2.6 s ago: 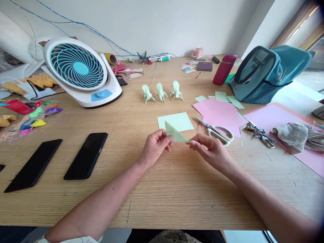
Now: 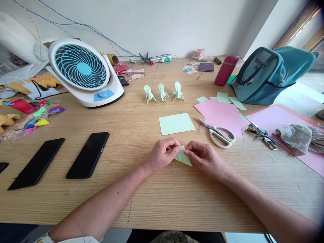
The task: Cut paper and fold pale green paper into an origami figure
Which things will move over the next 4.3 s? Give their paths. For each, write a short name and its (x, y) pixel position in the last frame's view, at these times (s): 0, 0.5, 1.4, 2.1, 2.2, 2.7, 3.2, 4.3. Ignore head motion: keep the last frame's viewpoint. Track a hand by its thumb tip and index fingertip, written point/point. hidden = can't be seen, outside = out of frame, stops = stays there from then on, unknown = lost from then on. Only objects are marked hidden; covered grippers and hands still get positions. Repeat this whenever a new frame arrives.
folded pale green paper triangle: (183, 157) (184, 160) (182, 148) (185, 157) (184, 162) (188, 174) (198, 176) (204, 176)
left hand: (182, 148)/(178, 154) (183, 149)/(178, 156) (177, 144)/(177, 142) (181, 154)/(178, 152) (184, 158)/(181, 155) (183, 163)/(187, 165) (193, 180)/(195, 174) (199, 177)/(197, 174)
right hand: (184, 152)/(188, 157) (184, 151)/(190, 159) (185, 150)/(191, 156) (190, 156)/(185, 155) (190, 159)/(188, 159) (195, 166)/(194, 170) (205, 166)/(203, 171) (212, 168)/(211, 172)

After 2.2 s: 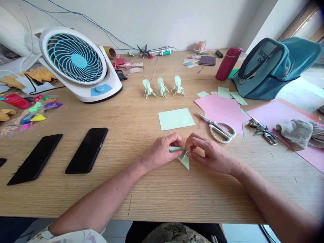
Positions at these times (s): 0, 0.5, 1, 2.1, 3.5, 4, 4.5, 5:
folded pale green paper triangle: (184, 157) (188, 168) (197, 171) (203, 170) (202, 169) stops
left hand: (183, 153)/(180, 150) (183, 158)/(186, 160) (193, 174)/(194, 168) (198, 171)/(196, 169) (195, 162)/(190, 163) (189, 158)/(185, 160) (187, 158)/(183, 160) (188, 157)/(182, 160)
right hand: (189, 154)/(187, 154) (195, 161)/(194, 165) (205, 161)/(202, 165) (211, 162)/(210, 167) (203, 165)/(214, 167) (202, 163)/(211, 167) (202, 161)/(211, 167) (202, 159)/(211, 166)

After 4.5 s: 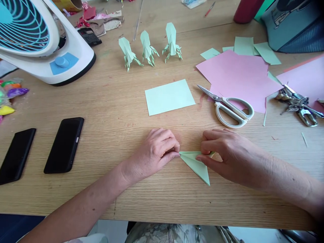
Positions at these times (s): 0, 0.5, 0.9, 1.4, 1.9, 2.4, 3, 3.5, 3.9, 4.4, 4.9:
folded pale green paper triangle: (197, 165) (198, 165) (198, 164) (197, 164) (198, 164) (198, 164) (199, 162) (206, 159) (208, 151) (201, 152) (204, 154)
left hand: (180, 152)/(175, 155) (181, 152)/(174, 154) (180, 152)/(175, 153) (182, 155)/(177, 152) (179, 153)/(177, 155) (178, 150)/(177, 154) (182, 152)/(180, 152) (190, 148)/(188, 150) (194, 144)/(187, 143) (191, 148)/(192, 144) (192, 149)/(193, 147)
right hand: (199, 155)/(211, 162) (201, 152)/(212, 161) (200, 152)/(211, 161) (200, 151)/(209, 158) (201, 152)/(208, 158) (200, 151)/(208, 158) (203, 147)/(207, 153) (207, 145)/(212, 150) (216, 149)/(222, 153) (208, 149)/(215, 149) (209, 147)/(216, 145)

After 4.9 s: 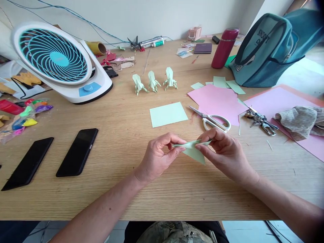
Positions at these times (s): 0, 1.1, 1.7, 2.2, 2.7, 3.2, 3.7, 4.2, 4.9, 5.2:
folded pale green paper triangle: (193, 151) (193, 151) (193, 149) (195, 149) (194, 152) (190, 156) (189, 145) (189, 145) (189, 147) (189, 148)
left hand: (185, 148)/(186, 146) (187, 147)/(182, 147) (185, 145)/(184, 145) (183, 144)/(185, 146) (186, 149)/(182, 152) (189, 153)/(183, 158) (188, 150)/(181, 153) (186, 149)/(182, 153) (187, 150)/(181, 156) (187, 152)/(181, 157)
right hand: (197, 146)/(201, 145) (197, 148)/(203, 148) (199, 149)/(205, 150) (200, 145)/(206, 146) (197, 148)/(202, 150) (193, 152)/(197, 152) (188, 151)/(194, 155) (190, 147)/(199, 156) (190, 149)/(194, 151) (189, 151)/(195, 151)

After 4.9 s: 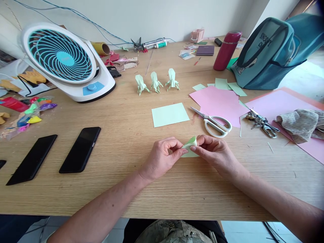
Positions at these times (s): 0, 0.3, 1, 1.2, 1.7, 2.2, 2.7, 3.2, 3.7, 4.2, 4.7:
folded pale green paper triangle: (190, 147) (190, 148) (193, 154) (193, 154) (193, 156) (190, 149) (189, 149) (184, 150) (182, 150) (178, 160) (190, 145)
left hand: (188, 149)/(182, 156) (188, 152)/(182, 157) (189, 154)/(183, 160) (189, 153)/(183, 159) (190, 155)/(183, 161) (188, 152)/(182, 157) (188, 150)/(184, 154) (191, 152)/(184, 155) (188, 150)/(185, 156) (182, 139)/(179, 145) (186, 146)/(180, 152)
right hand: (191, 148)/(195, 151) (190, 151)/(196, 150) (195, 144)/(203, 148) (195, 143)/(198, 145) (193, 145)/(201, 150) (189, 153)/(199, 154) (190, 150)/(198, 156) (187, 154)/(193, 160) (188, 155)/(194, 162) (184, 159)/(191, 164) (191, 146)/(196, 150)

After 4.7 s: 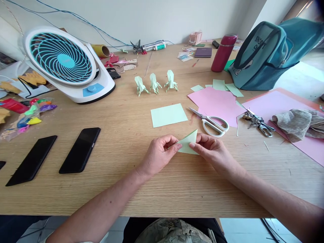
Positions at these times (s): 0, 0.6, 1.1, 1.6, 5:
folded pale green paper triangle: (188, 144) (190, 144) (189, 144) (190, 145) (189, 135)
left hand: (184, 145)/(178, 151) (180, 140)/(176, 145) stops
right hand: (189, 145)/(194, 149) (195, 137)/(202, 153) (189, 144)/(198, 148) (189, 144)/(197, 147) (197, 139)/(197, 143)

